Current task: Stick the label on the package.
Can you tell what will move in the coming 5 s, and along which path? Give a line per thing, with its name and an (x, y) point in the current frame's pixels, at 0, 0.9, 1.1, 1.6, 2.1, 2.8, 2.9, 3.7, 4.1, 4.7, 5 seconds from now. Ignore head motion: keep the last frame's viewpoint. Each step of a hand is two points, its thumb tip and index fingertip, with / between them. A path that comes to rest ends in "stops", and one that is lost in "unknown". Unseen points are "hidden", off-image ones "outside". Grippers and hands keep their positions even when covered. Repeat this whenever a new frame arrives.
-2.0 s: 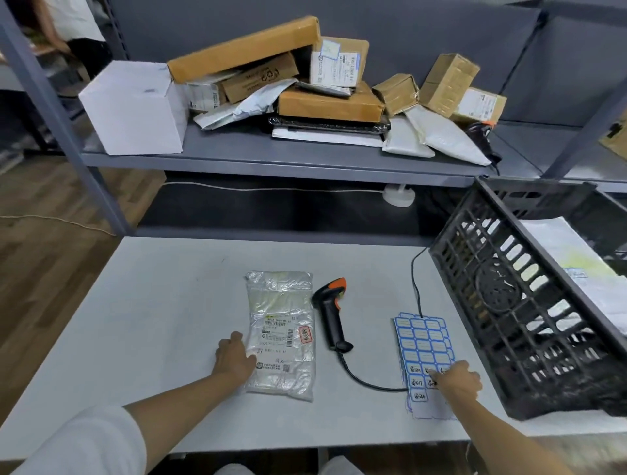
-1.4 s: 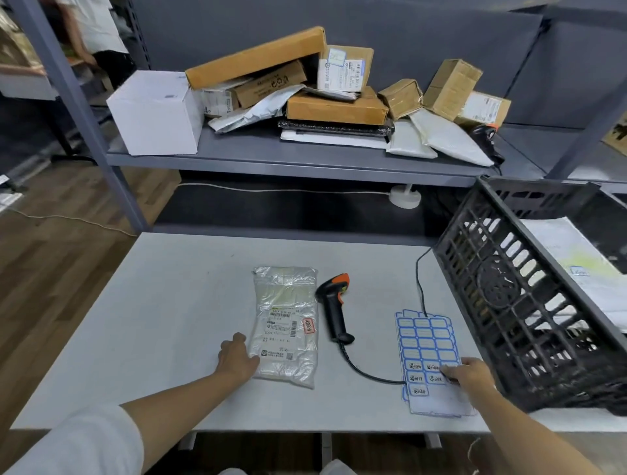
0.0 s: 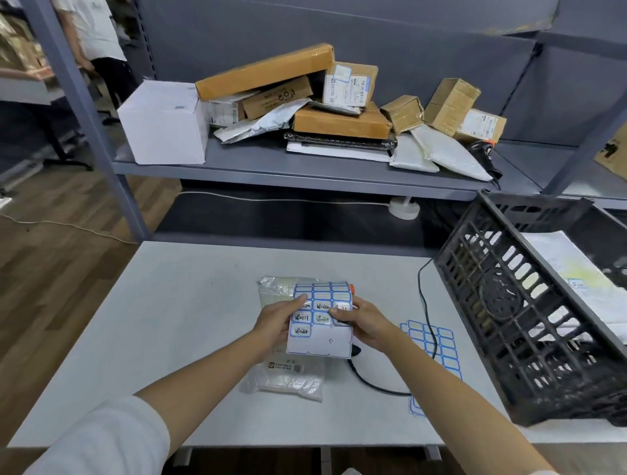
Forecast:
sheet of handwritten blue-bordered labels: (321, 319) (285, 320) (281, 320) (278, 323) (251, 325) (244, 330) (242, 329) (244, 326) (246, 328) (266, 324) (287, 331)
small blue-bordered label: (340, 319) (305, 308) (308, 307) (303, 311) (312, 317) (297, 352) (295, 351) (301, 355) (298, 356) (303, 354) (303, 354)
small blue-bordered label: (341, 307) (297, 295) (294, 298) (290, 301) (262, 302) (251, 302) (251, 300) (253, 298) (254, 301) (278, 301) (300, 308)
left hand: (307, 298)/(308, 308) (283, 307)/(280, 303) (280, 308)/(277, 304) (276, 311)/(274, 308) (249, 315)/(246, 311) (242, 318)/(240, 314) (242, 317)/(239, 312) (243, 315)/(240, 311) (244, 316)/(242, 312) (265, 313)/(263, 309) (284, 320)/(283, 313)
right hand: (328, 313)/(325, 299) (303, 313)/(302, 300) (309, 306)/(308, 306) (297, 312)/(300, 311) (309, 316)/(316, 315) (300, 356)/(301, 350) (297, 356)/(298, 351) (311, 352)/(299, 347) (313, 369)/(300, 350) (309, 303)/(302, 309) (302, 312)/(307, 310)

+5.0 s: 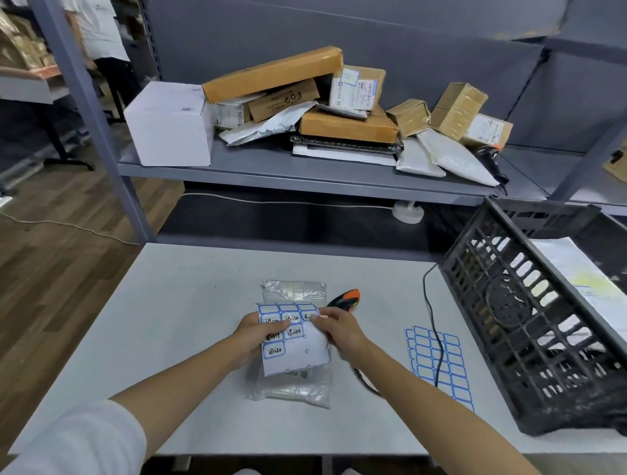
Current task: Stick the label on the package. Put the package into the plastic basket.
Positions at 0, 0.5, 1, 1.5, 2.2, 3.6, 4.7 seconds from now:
white plastic mailer package: (293, 348) (293, 348) (293, 348) (293, 348) (276, 325) (560, 264) (612, 247)
sheet of handwritten blue-bordered labels: (293, 337) (425, 356) (438, 378) stops
small blue-bordered label: (309, 360) (309, 360) (309, 360) (309, 360) (287, 341) (594, 285) outside
small blue-bordered label: (310, 315) (446, 354) hidden hidden hidden (468, 386) (468, 386)
left hand: (290, 326)/(290, 318) (284, 339)/(276, 336) (283, 338)/(276, 331) (284, 343)/(264, 336) (254, 329)/(255, 323) (543, 274)/(525, 254) (590, 250)/(576, 237)
right hand: (308, 317)/(313, 315) (445, 361)/(450, 364) (443, 357)/(463, 356) (358, 309)/(367, 293) (342, 305)/(345, 292) outside outside

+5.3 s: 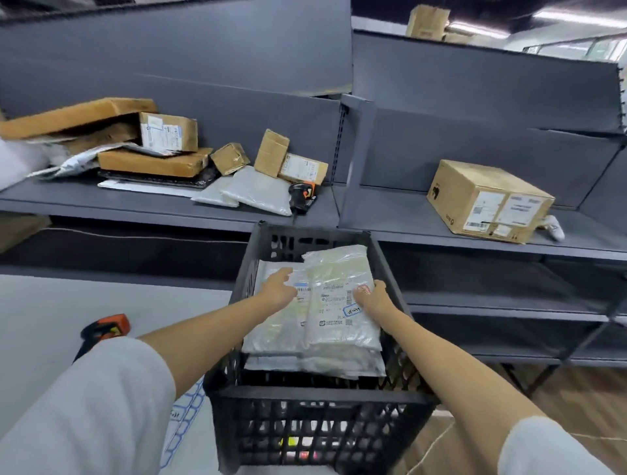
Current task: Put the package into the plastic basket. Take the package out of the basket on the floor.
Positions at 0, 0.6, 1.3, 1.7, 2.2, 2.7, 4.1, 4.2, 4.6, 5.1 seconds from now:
white plastic mailer package: (340, 302) (336, 309) (335, 280) stops
left hand: (293, 289)/(289, 267) (267, 268)/(272, 247) (101, 313)/(89, 299) outside unknown
right hand: (354, 292)/(367, 286) (347, 301)/(343, 295) (158, 271)/(154, 250) outside outside outside outside outside outside outside

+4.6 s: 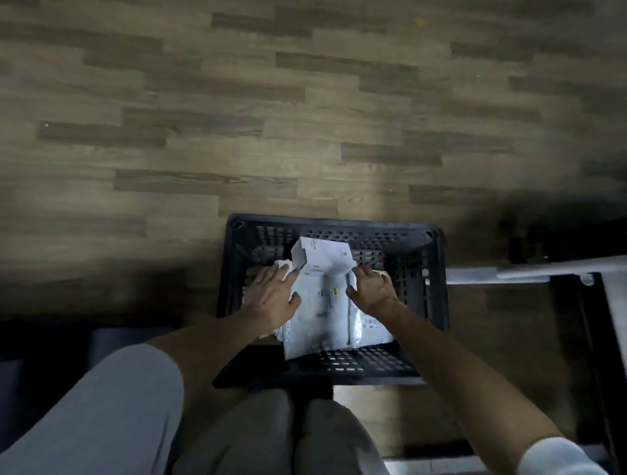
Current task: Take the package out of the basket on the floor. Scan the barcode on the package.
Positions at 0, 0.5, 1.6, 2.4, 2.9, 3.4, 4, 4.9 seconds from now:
small white box with barcode: (322, 255) (324, 256) (360, 244) hidden hidden hidden hidden hidden
left hand: (297, 289)/(296, 262) (314, 268)/(295, 239) (329, 209)/(312, 210) unknown
right hand: (348, 286)/(355, 269) (342, 258)/(352, 264) (442, 222)/(424, 238) unknown

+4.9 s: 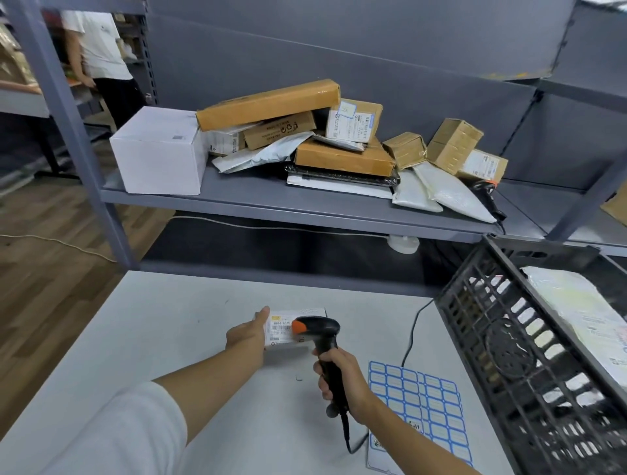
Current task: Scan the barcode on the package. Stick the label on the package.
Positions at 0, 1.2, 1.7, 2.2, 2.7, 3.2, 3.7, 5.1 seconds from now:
sheet of handwritten blue-bordered labels: (411, 416) (411, 416) (411, 416) (411, 416) (411, 416) (436, 437) (425, 379) (282, 338)
small blue-bordered label: hidden (447, 423) (447, 423) hidden hidden hidden hidden (306, 321)
small white box with barcode: (292, 327) (273, 355) (280, 356) (280, 376) stops
left hand: (264, 305)/(264, 328) (245, 335)/(236, 362) (257, 343)/(251, 363) (255, 347)/(251, 370) (240, 357)/(236, 377) (242, 359)/(238, 379) (235, 349)/(231, 362) (273, 325)/(272, 313)
right hand: (318, 358)/(314, 359) (319, 373)/(333, 345) (335, 355)/(349, 352) (429, 414)/(455, 417) (429, 424)/(459, 426) (434, 434)/(465, 442) (429, 362)/(434, 361) (302, 325)/(302, 313)

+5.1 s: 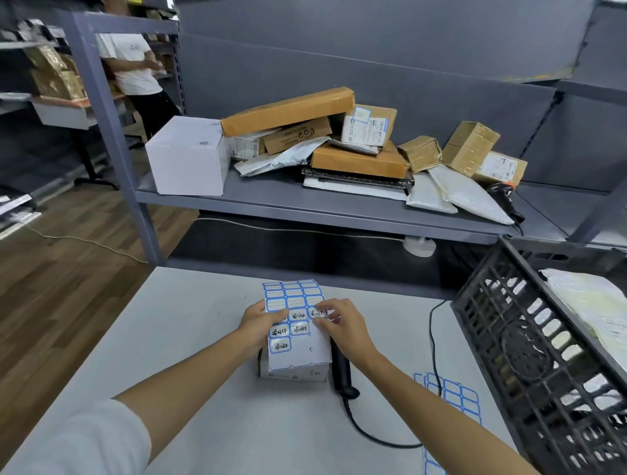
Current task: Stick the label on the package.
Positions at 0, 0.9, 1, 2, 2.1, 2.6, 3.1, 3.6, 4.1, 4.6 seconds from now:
sheet of handwritten blue-bordered labels: (296, 326) (288, 326) (289, 328) (317, 341) (324, 341) (442, 417) (455, 437) (455, 419) stops
small blue-bordered label: (318, 312) (309, 315) (309, 315) (348, 304) (353, 309) (461, 382) (462, 393) (327, 328) (315, 331) (312, 333)
left hand: (288, 316)/(287, 306) (280, 313)/(279, 304) (280, 315)/(280, 306) (309, 325)/(305, 315) (316, 327)/(311, 317) (300, 322)/(299, 315) (280, 326)/(280, 320) (303, 318)/(302, 328) (307, 332)/(302, 329) (302, 335)/(297, 328)
right hand: (315, 317)/(315, 307) (307, 312)/(310, 315) (309, 310)/(311, 314) (353, 303)/(336, 318) (358, 307)/(343, 319) (465, 385)/(457, 401) (465, 387)/(456, 407) (324, 328)/(328, 325) (310, 336)/(316, 324) (321, 332)/(323, 327)

